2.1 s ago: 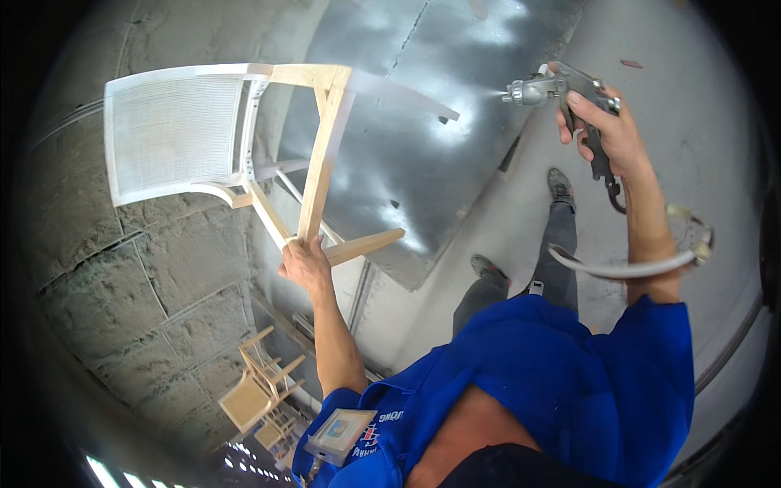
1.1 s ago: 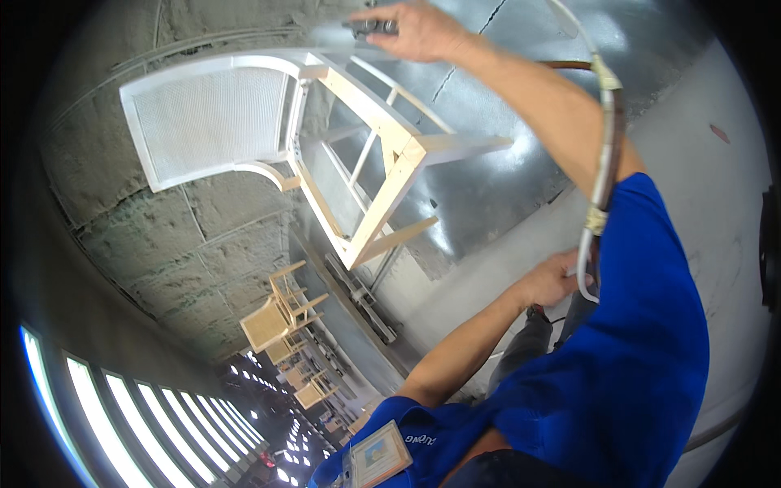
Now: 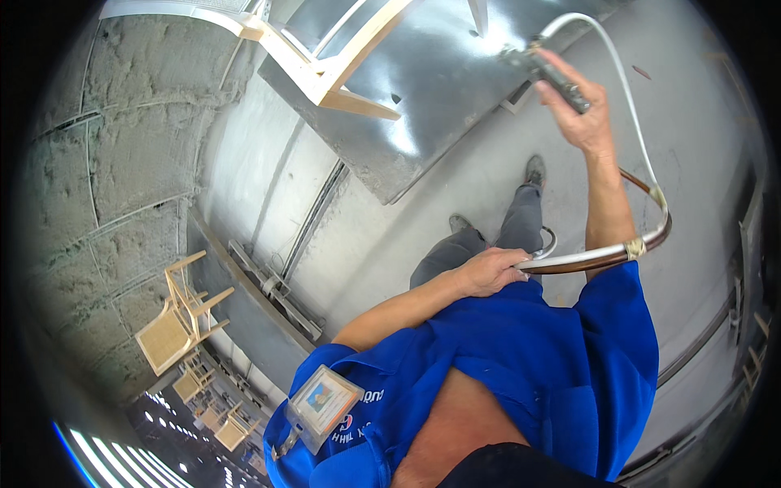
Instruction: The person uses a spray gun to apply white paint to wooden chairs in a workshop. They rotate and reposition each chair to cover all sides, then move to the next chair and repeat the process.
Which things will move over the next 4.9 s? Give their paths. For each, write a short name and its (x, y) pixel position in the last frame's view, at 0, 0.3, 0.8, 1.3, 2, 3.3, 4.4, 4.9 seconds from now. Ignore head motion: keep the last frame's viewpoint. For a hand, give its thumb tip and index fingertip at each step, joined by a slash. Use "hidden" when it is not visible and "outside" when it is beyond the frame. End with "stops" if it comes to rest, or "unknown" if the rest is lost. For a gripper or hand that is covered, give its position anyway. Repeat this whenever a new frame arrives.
metal spray gun: (545, 73) (497, 129) (488, 137) (390, 204) (255, 115) hidden hidden hidden
white and brown paint hoses: (632, 249) (603, 250) (521, 236) (432, 297) (307, 253) (153, 308) hidden hidden
left hand: (524, 280)/(531, 266) (505, 307)/(509, 296) (446, 317)/(456, 303) (351, 330)/(360, 322) (292, 309)/(294, 304) (298, 278)/(303, 261) (417, 161)/(429, 123) (375, 194)/(385, 170)
right hand: (539, 84)/(537, 52) (491, 142)/(487, 119) (481, 140)/(484, 138) (394, 212)/(384, 191) (257, 125)/(247, 105) unknown

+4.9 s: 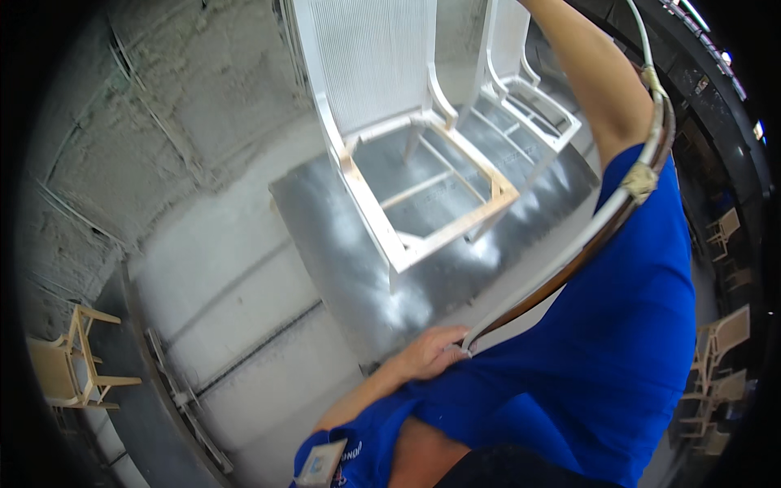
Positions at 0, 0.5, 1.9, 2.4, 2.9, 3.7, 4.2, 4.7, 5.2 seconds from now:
metal spray gun: hidden (472, 107) (420, 144) (446, 112) (444, 156) (478, 134) (492, 168) (499, 159) (440, 148)
white and brown paint hoses: (639, 183) (653, 225) (556, 216) (594, 217) (619, 221) (651, 222) (667, 399) (605, 351) (576, 262)
left hand: (468, 355)/(474, 341) (474, 387)/(488, 367) (536, 361)/(537, 346) (543, 359)/(546, 344) (545, 364)/(549, 345) (546, 372)/(551, 355) (484, 449)/(498, 435) (430, 451)/(440, 434) (442, 411)/(452, 394)
right hand: outside (473, 117)/(454, 103) (422, 150)/(414, 138) (446, 130)/(434, 117) (450, 164)/(428, 150) (477, 127)/(465, 119) (497, 180)/(499, 180) (492, 171)/(498, 163) (442, 160)/(440, 148)

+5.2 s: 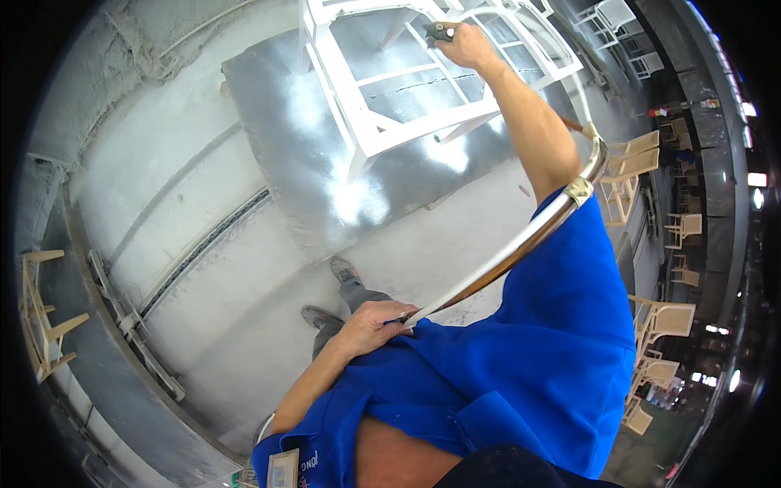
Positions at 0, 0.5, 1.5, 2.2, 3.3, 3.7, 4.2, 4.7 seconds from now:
metal spray gun: (439, 33) (442, 17) (382, 250) (452, 245) (123, 420) (149, 453) (144, 430) (152, 426)
white and brown paint hoses: (578, 192) (665, 257) (486, 369) (528, 399) (108, 431) (107, 454) (124, 425) (153, 430)
left hand: (407, 331)/(419, 311) (424, 331)/(436, 314) (342, 422)/(353, 410) (389, 405)/(402, 393) (281, 469)/(285, 467) (289, 444)/(294, 440) (282, 444)/(283, 442) (185, 449)/(187, 446)
right hand: (439, 45)/(438, 32) (435, 33)/(428, 12) (389, 260)/(374, 235) (445, 251)/(447, 228) (127, 418)/(117, 422) (154, 451)/(146, 455) (150, 434)/(138, 428) (150, 434)/(145, 414)

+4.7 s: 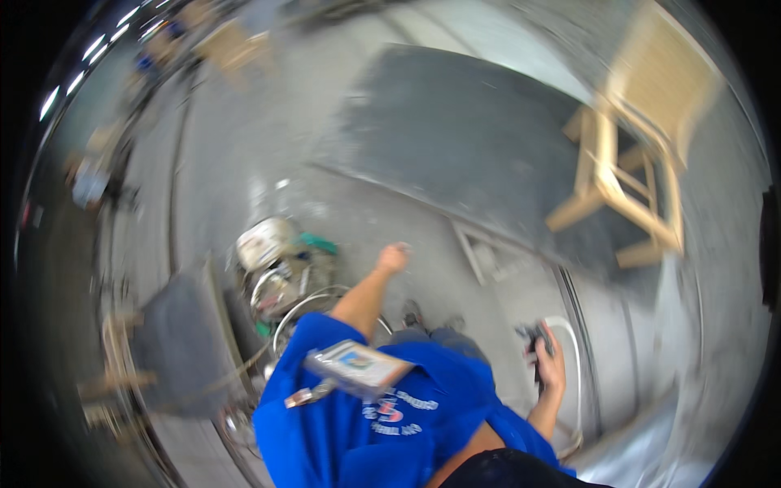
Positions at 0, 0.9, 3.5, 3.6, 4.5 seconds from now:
metal spray gun: (537, 339) (509, 293) (449, 96) (446, 94) (561, 52)
white and brown paint hoses: (577, 409) (566, 384) (459, 73) (453, 72) (491, 77)
bare wood cane-back chair: (635, 152) (635, 152) (532, 52) (532, 53) outside
left hand: (408, 253)/(406, 249) (344, 211)/(343, 213) (494, 64)/(497, 63) (497, 63)/(497, 64) (549, 2)/(542, 5)
right hand: (537, 339)/(541, 322) (514, 279)/(506, 271) (443, 92)/(458, 100) (441, 91)/(456, 97) (559, 45)/(567, 54)

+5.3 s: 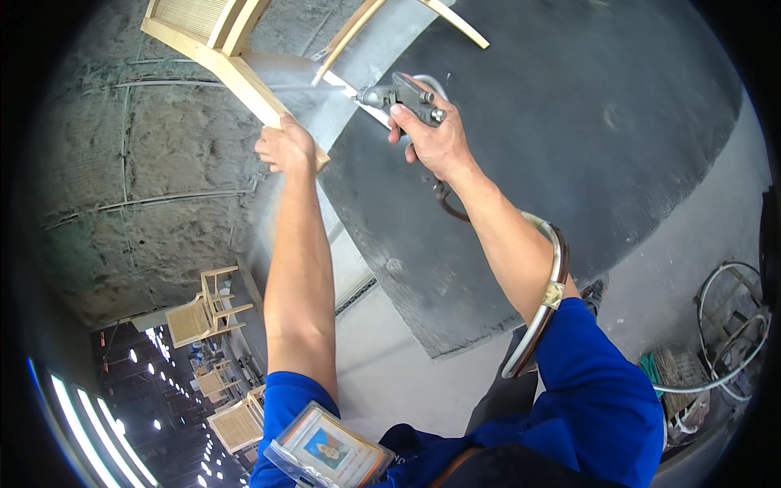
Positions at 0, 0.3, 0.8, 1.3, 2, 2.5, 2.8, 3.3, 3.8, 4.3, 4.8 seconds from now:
metal spray gun: (403, 98) (344, 35) (346, 58) (272, 33) (430, 30) (459, 39) (432, 75) outside outside outside hidden
white and brown paint hoses: (555, 290) (486, 182) (550, 242) (575, 235) (536, 192) (572, 197) (607, 202) (556, 220) (608, 164) (637, 146) hidden
bare wood cane-back chair: (262, 43) (250, 47) (262, 13) outside (288, 6) (298, 5) outside outside outside outside outside
left hand: (286, 115)/(269, 131) (313, 128)/(291, 142) (293, 94)/(280, 110) (326, 93)/(308, 107) (291, 74)/(283, 85) (278, 63)/(277, 73) (281, 61)/(276, 76) (297, 62)/(283, 75) (280, 36)/(276, 50) (287, 92)/(269, 105) (303, 113)/(275, 127)
right hand: (391, 109)/(392, 83) (341, 44)/(347, 23) (342, 68)/(337, 25) (274, 57)/(245, 12) (426, 37)/(422, 18) (452, 50)/(451, 22) (434, 88)/(414, 54) outside outside outside unknown

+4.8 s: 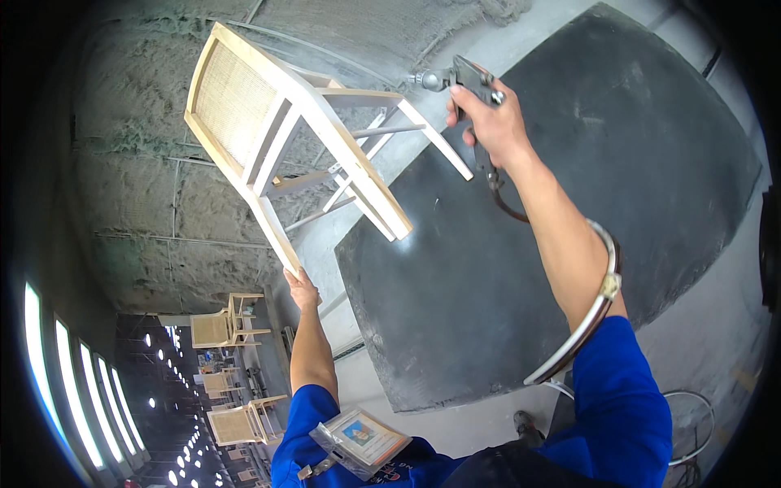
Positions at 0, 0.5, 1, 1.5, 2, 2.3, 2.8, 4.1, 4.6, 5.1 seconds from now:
metal spray gun: (464, 79) (375, 3) (162, 84) (137, 155) (241, 241) (299, 237) (278, 286) (610, 473) (637, 198) (599, 118)
white and brown paint hoses: (609, 285) (629, 268) (390, 89) (241, 376) (253, 431) (283, 352) (276, 457) outside (682, 468) hidden
bare wood cane-back chair: (293, 146) (290, 143) (267, 146) (244, 190) (282, 182) (288, 169) (285, 180) (394, 229) (379, 271) (379, 271)
left hand: (298, 268)/(284, 269) (320, 274)/(300, 273) (344, 266)/(319, 264) (383, 253)/(371, 239) (365, 231)/(362, 223) (370, 230)/(368, 221) (360, 225)/(364, 220) (445, 302)/(438, 302) (598, 448)/(630, 421) (681, 340)/(680, 328)
right hand: (453, 91)/(451, 80) (360, 11)/(364, 15) (157, 95)/(152, 81) (145, 159)/(128, 152) (244, 247)/(241, 236) (300, 242)/(300, 236) (282, 296)/(276, 278) (594, 484)/(631, 437) (629, 213)/(601, 160) (605, 141)/(562, 123)

